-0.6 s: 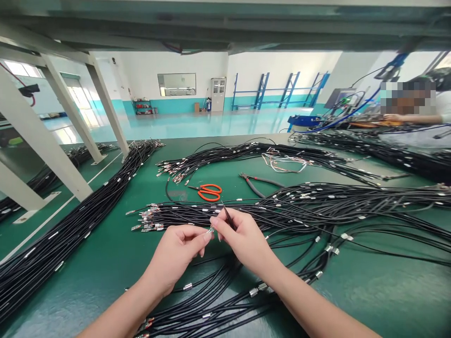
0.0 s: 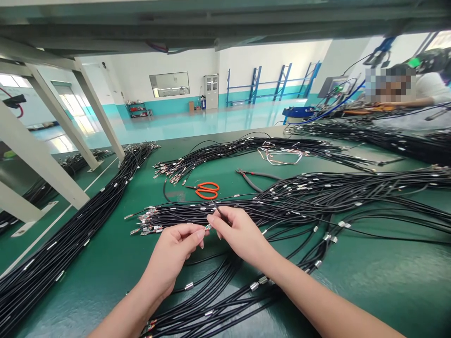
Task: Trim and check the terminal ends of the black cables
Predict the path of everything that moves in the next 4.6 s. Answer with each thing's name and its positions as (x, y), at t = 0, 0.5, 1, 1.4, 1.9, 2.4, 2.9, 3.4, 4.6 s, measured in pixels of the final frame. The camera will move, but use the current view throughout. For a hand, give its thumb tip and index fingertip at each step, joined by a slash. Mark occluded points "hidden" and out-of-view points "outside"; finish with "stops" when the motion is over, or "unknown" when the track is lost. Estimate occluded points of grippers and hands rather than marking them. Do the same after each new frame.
small black snips: (222, 216) (221, 218) (220, 215) (220, 218) (218, 224) (202, 244) (206, 218) (217, 211) (226, 210)
black cable with metal terminal: (206, 228) (205, 230) (204, 229) (202, 229) (185, 221) (161, 304) (160, 305) (160, 306) hidden
black cable with metal terminal: hidden hidden hidden hidden hidden hidden hidden (188, 213) (207, 222)
left hand: (207, 230)/(206, 244) (205, 230)/(203, 242) (205, 231)/(205, 243) (204, 231)/(204, 245) (187, 221)/(192, 225) (145, 285)/(163, 286) (156, 286)/(169, 288) (173, 208)/(179, 217) (207, 226)/(208, 224)
right hand: (208, 215)/(219, 230) (207, 219)/(219, 232) (206, 217)/(216, 229) (205, 216)/(216, 230) (202, 228)/(207, 241) (206, 243)/(196, 246) (210, 215)/(206, 216) (213, 208)/(209, 210) (212, 213)/(215, 223)

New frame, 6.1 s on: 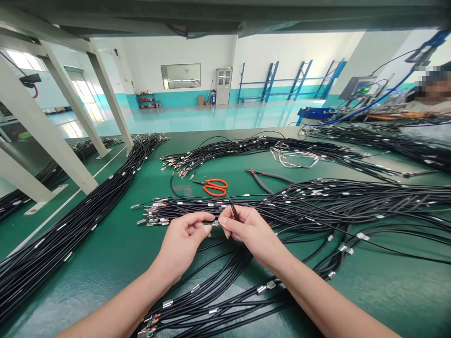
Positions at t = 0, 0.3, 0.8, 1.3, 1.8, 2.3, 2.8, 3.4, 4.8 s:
small black snips: (234, 211) (234, 211) (234, 213) (234, 216) (209, 223) (216, 208) (218, 207) (222, 215) (236, 211)
black cable with metal terminal: (214, 223) (214, 222) (214, 222) (203, 209) (170, 271) (178, 283) (181, 282) (188, 276) hidden
black cable with metal terminal: hidden hidden hidden hidden hidden hidden hidden (175, 201) (217, 223)
left hand: (212, 226)/(216, 218) (212, 224)/(215, 219) (211, 224)/(213, 221) (198, 214)/(202, 215) (154, 271)/(161, 275) (154, 299)/(164, 306) (165, 278)/(165, 304) (168, 185)/(175, 186) (220, 229)/(222, 232)
right hand: (219, 218)/(223, 226) (219, 216)/(223, 226) (219, 215)/(222, 226) (220, 213)/(222, 223) (218, 221)/(213, 223) (220, 212)/(213, 207) (221, 207)/(221, 209) (226, 212)/(224, 218) (223, 216)/(222, 223)

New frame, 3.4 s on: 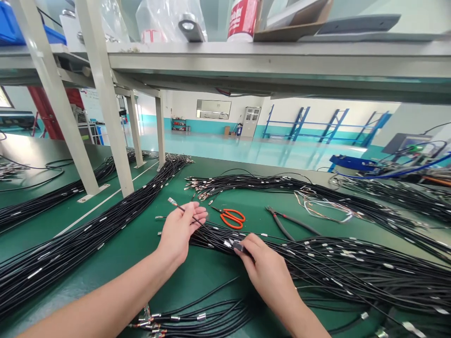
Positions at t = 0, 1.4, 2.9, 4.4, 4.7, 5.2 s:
small black snips: (239, 247) (255, 246) (251, 246) (236, 252) stops
black cable with metal terminal: (199, 222) (235, 253) (233, 254) (225, 248) stops
left hand: (197, 205)/(202, 208) (237, 260)/(238, 264) (234, 259)/(234, 258) (225, 251)/(223, 254) stops
right hand: (244, 245)/(240, 251) (241, 248)/(239, 254) (240, 249)/(241, 261) (242, 257)/(231, 245) stops

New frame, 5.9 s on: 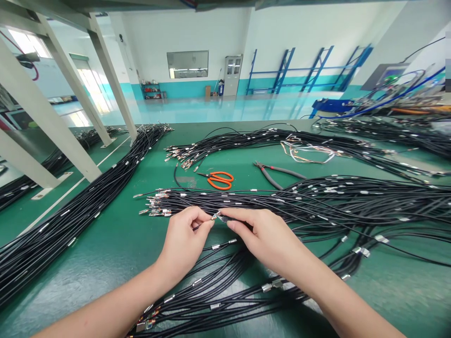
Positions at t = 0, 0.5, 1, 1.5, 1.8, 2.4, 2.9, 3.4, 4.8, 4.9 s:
small black snips: (226, 219) (239, 214) (240, 215) (239, 214) (240, 215) (219, 231) (221, 221) (227, 205) (236, 198) (238, 198)
black cable with metal terminal: (215, 217) (218, 219) (220, 221) (220, 220) (220, 220) (184, 244) (191, 271) (193, 270) (203, 262) (203, 262)
left hand: (211, 220)/(212, 226) (216, 221)/(217, 225) (216, 222)/(223, 219) (217, 222)/(223, 223) (217, 222)/(223, 223) (179, 210)/(181, 188) (175, 299)/(175, 296) (166, 283)/(170, 302) (177, 151)/(173, 160) (173, 153)/(170, 161)
right hand: (232, 220)/(218, 212) (227, 213)/(230, 222) (228, 216)/(236, 228) (228, 215)/(234, 227) (228, 216)/(234, 227) (226, 231)/(220, 237) (229, 222)/(219, 223) (233, 202)/(226, 198) (241, 197)/(233, 197) (243, 197)/(234, 196)

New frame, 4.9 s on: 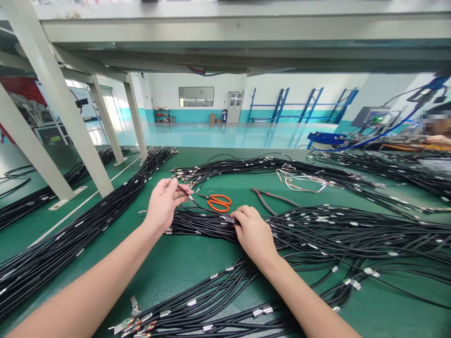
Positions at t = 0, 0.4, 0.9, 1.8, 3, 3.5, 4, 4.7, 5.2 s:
small black snips: (234, 221) (236, 218) (241, 220) (251, 243) (248, 227) (248, 226) (248, 227) (222, 228) (221, 231)
black cable with metal terminal: (192, 197) (175, 212) (203, 205) (226, 224) (222, 231) (222, 231) (222, 230) (213, 226) (214, 227)
left hand: (180, 178)/(177, 184) (172, 210)/(172, 205) (190, 196)/(195, 198) (201, 182)/(225, 181) (220, 233)/(222, 228) (220, 234)/(223, 233) (220, 234)/(222, 236) (213, 229)/(214, 232) (214, 231)/(215, 231)
right hand: (238, 220)/(230, 219) (242, 218)/(232, 217) (244, 220)/(236, 218) (233, 227)/(229, 222) (230, 227)/(232, 237) (229, 227)/(231, 238) (227, 226)/(230, 238) (227, 232)/(219, 222) (226, 236)/(218, 222)

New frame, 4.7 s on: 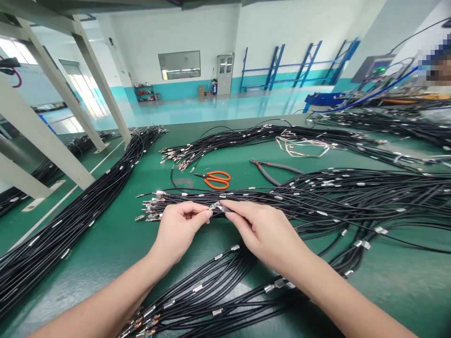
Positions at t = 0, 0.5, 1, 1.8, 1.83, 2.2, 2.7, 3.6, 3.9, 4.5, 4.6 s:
small black snips: (224, 208) (223, 211) (223, 212) (223, 213) (223, 213) (224, 214) (224, 214) (240, 212) (241, 214) (242, 208) (250, 201)
black cable with metal terminal: (214, 207) (214, 208) (216, 209) (216, 210) (216, 210) (216, 211) (216, 212) (220, 217) (221, 218) (221, 214) (215, 202)
left hand: (214, 211)/(215, 214) (214, 213)/(216, 213) (214, 214)/(216, 215) (214, 215)/(216, 216) (214, 215)/(216, 216) (214, 216)/(217, 217) (214, 216)/(217, 218) (219, 220)/(223, 223) (220, 219)/(224, 221) (221, 218)/(222, 221) (213, 208)/(213, 208)
right hand: (230, 212)/(220, 202) (229, 216)/(218, 202) (230, 216)/(218, 203) (230, 216)/(219, 205) (230, 216)/(219, 205) (230, 217)/(220, 206) (231, 216)/(219, 207) (230, 211)/(245, 226) (230, 213)/(243, 228) (231, 204)/(241, 220) (237, 197)/(238, 210)

